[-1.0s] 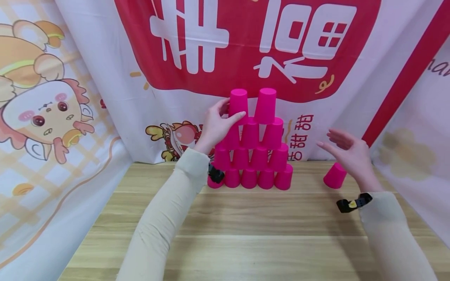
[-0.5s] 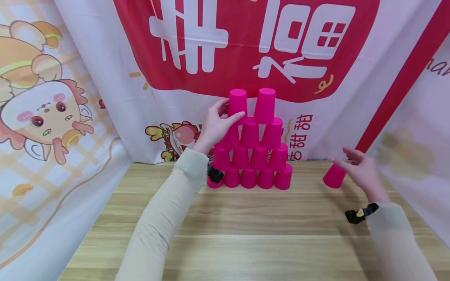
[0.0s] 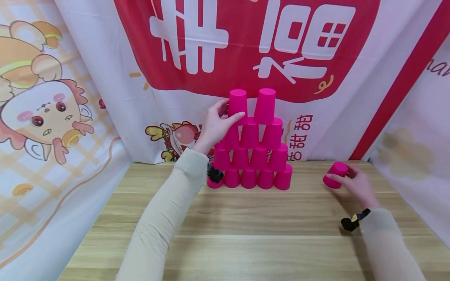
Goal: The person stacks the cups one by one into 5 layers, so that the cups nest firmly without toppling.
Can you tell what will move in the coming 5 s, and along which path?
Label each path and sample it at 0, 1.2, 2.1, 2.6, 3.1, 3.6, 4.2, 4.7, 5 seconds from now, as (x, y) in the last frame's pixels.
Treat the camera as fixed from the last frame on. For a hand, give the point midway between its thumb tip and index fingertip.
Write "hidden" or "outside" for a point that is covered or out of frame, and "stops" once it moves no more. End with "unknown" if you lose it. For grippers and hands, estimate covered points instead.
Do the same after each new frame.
pink plastic cup: (335, 175) (334, 131) (294, 77) (265, 68) (252, 75) stops
right hand: (332, 169) (325, 130) (290, 73) (262, 65) (246, 70) (251, 72) (262, 77) (260, 83) (258, 86)

